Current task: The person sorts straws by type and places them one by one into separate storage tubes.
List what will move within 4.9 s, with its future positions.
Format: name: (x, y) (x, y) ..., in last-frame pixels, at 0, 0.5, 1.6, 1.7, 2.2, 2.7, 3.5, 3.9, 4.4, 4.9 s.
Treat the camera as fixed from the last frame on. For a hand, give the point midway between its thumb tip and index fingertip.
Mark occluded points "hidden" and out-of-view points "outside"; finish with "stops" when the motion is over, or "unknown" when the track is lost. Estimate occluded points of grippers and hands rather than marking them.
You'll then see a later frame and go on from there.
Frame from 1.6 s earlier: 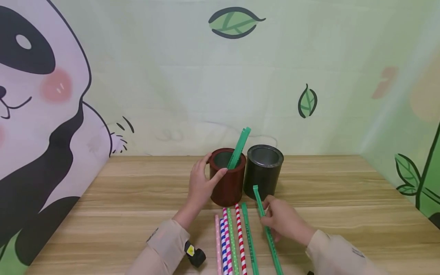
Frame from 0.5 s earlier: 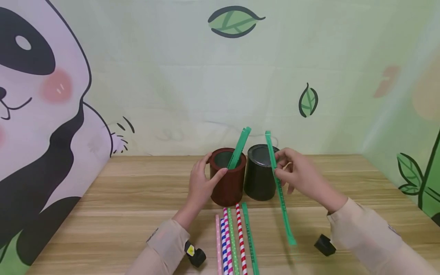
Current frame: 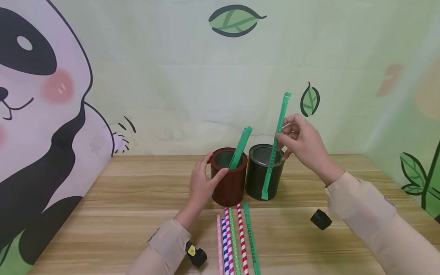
green wrapped straw: (276, 146) (273, 120) (251, 138) (249, 140) (244, 149) (243, 149) hidden hidden hidden hidden
right hand: (272, 132) (270, 114) (246, 139) (244, 141) (245, 144) (249, 143) (259, 148) (259, 160) (258, 175) (251, 188)

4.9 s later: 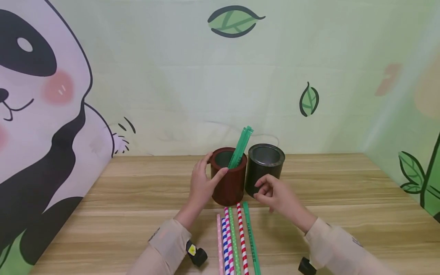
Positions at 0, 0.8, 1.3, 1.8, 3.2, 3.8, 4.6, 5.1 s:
green wrapped straw: (252, 240) (252, 240) (251, 240) (254, 240) (263, 234) (270, 222) (274, 171) (271, 133)
right hand: (251, 188) (245, 211) (242, 218) (243, 218) (249, 211) (253, 191) (262, 151) (265, 122)

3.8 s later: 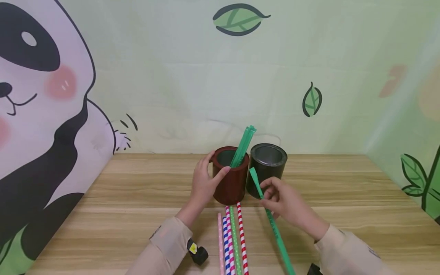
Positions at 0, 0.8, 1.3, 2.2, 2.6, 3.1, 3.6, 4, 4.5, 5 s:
green wrapped straw: (272, 222) (277, 171) (275, 133) (261, 129) (254, 137) (247, 147) (247, 147) hidden hidden hidden
right hand: (255, 190) (266, 151) (269, 121) (257, 122) (249, 135) (245, 143) (252, 145) (259, 146) (272, 146) (271, 151)

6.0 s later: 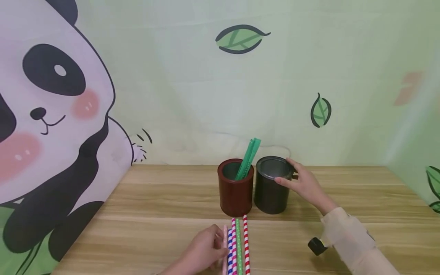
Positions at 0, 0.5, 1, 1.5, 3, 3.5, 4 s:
pink patterned straw: (225, 253) (223, 251) (220, 250) (220, 242) (252, 143) (265, 151) (270, 158)
left hand: (225, 237) (224, 236) (222, 235) (223, 219) (243, 135) (259, 142) (264, 155)

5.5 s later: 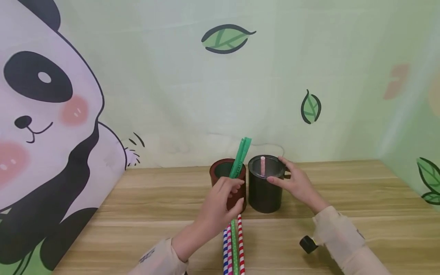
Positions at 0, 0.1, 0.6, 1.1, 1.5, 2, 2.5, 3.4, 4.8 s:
blue and white striped straw: (225, 253) (225, 253) (225, 253) (225, 253) (228, 254) (227, 253) (224, 252) (219, 242) (239, 150)
left hand: (239, 187) (237, 193) (228, 221) (224, 240) (225, 243) (225, 242) (224, 242) (220, 221) (234, 142)

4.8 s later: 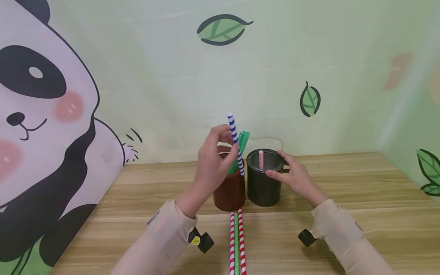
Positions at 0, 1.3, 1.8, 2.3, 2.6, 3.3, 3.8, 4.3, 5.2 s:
blue and white striped straw: (236, 145) (264, 149) (269, 158) (269, 161) stops
left hand: (232, 137) (259, 147) (264, 155) (262, 153) (257, 151) (241, 164) (231, 180) (229, 200) (228, 220)

